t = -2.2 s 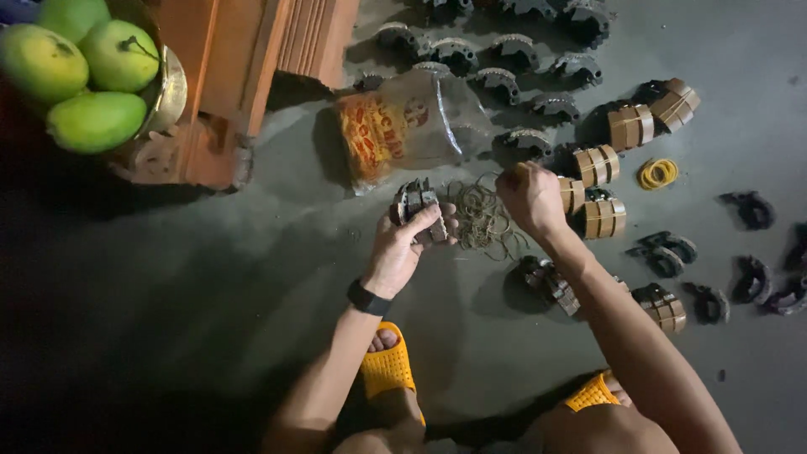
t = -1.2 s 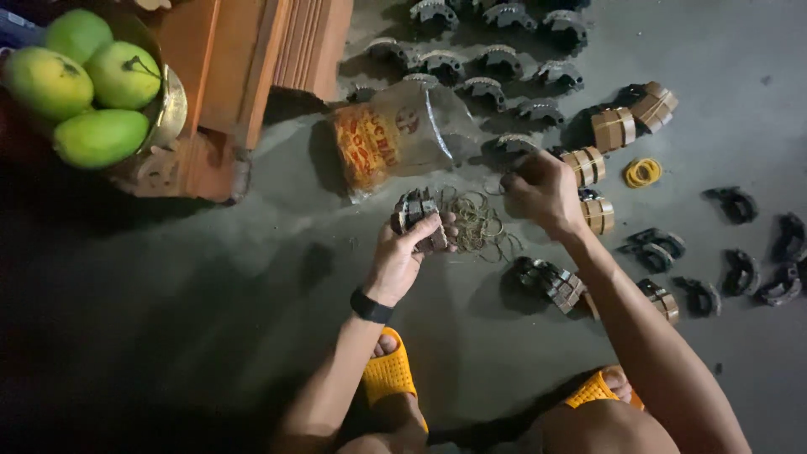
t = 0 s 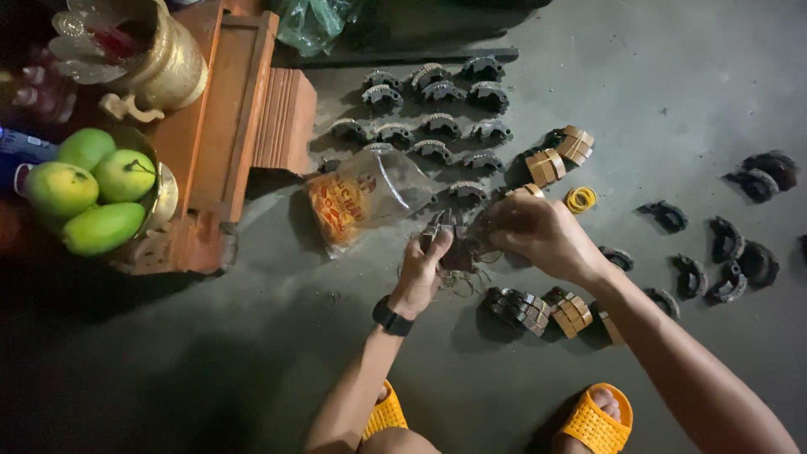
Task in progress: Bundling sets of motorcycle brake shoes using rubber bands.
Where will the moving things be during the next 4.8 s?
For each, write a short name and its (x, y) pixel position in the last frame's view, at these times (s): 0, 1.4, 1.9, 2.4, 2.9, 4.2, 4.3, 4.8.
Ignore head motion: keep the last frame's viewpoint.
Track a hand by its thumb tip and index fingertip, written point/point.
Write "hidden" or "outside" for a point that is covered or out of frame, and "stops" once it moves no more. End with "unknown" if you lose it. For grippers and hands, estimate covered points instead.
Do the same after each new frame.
grey brake shoe bundle: (453, 242) (443, 245) (436, 232) (435, 227) (466, 236) (405, 228) (422, 227) (500, 243)
thin rubber band: (472, 233) (487, 244) (456, 252) (433, 227) hidden hidden hidden hidden
thin rubber band: hidden hidden hidden hidden hidden (476, 204) (479, 209) (508, 233)
left hand: (442, 238)/(448, 250) (443, 250)/(454, 238) (442, 214)/(442, 218) (430, 242)/(442, 224) (457, 257)/(448, 205) (415, 238)/(418, 229) (430, 231)/(433, 225) (465, 225)/(491, 244)
right hand: (495, 239)/(488, 221) (503, 252)/(503, 247) (460, 269)/(457, 274) (519, 206)/(470, 209) (518, 205)/(511, 209) (476, 205)/(478, 196) (483, 212)/(483, 202) (527, 253)/(513, 215)

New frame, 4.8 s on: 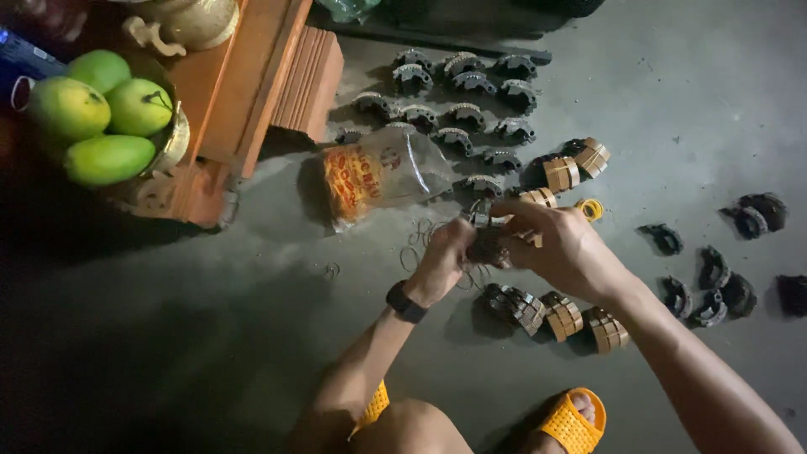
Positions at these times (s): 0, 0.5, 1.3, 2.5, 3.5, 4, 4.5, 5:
grey brake shoe bundle: (484, 236) (470, 280) (435, 230) (478, 248) (508, 236) (447, 295) (440, 323) (422, 328)
plastic bag of rubber bands: (381, 175) (381, 175) (381, 175) (381, 175) (381, 175) (381, 175) (381, 175) (252, 253)
coil of yellow rubber bands: (589, 209) (589, 209) (589, 209) (589, 209) (589, 209) (589, 209) (589, 209) (461, 142)
thin rubber band: (492, 227) (498, 263) (475, 220) (469, 226) hidden hidden hidden hidden
left hand: (447, 222)/(476, 238) (473, 270)/(484, 254) (434, 215)/(444, 213) (470, 259)/(489, 249) (408, 250)/(415, 240) (362, 237)/(367, 231) (353, 229)/(331, 192) (255, 286)/(220, 282)
right hand: (514, 248)/(495, 208) (510, 254)/(511, 250) (572, 218)/(542, 220) (467, 244)/(458, 245) (498, 261)/(507, 209) (453, 322)/(444, 288) (453, 333)/(437, 318) (471, 138)/(465, 120)

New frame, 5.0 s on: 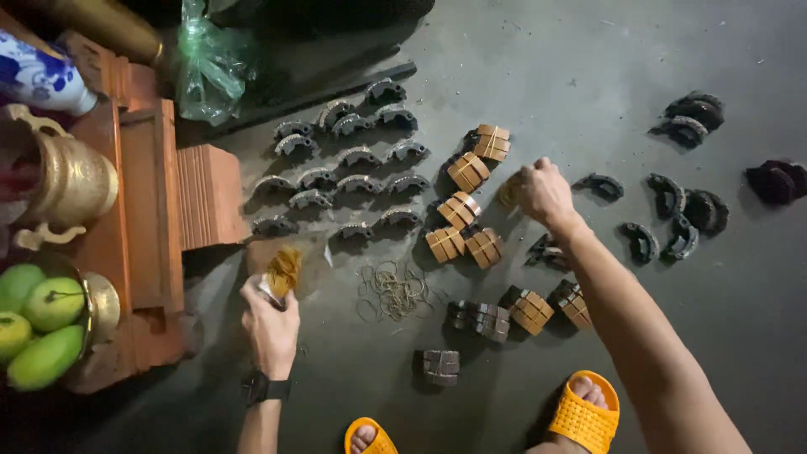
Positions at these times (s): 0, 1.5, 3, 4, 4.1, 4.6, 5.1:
plastic bag of rubber bands: (288, 269) (414, 280) (328, 256) (309, 289) stops
coil of yellow rubber bands: (511, 192) (411, 300) (327, 259) hidden hidden hidden hidden
tan brake shoe bundle: (484, 247) (484, 247) (484, 247) (431, 357) (424, 346) (426, 367) (355, 391)
tan brake shoe bundle: (445, 243) (445, 243) (445, 243) (445, 243) (485, 315) (483, 338) (365, 355)
left hand: (291, 290)/(261, 279) (384, 243)/(377, 256) (289, 232)/(280, 239) (424, 271)/(443, 263) (414, 277)/(426, 265) (405, 295)/(415, 284) (326, 321)/(343, 314)
right hand: (525, 184)/(523, 166) (453, 234)/(443, 225) (419, 222)/(408, 217) (460, 272)/(480, 231) (472, 258)/(490, 241) (469, 288)/(489, 270) (418, 249)/(433, 240)

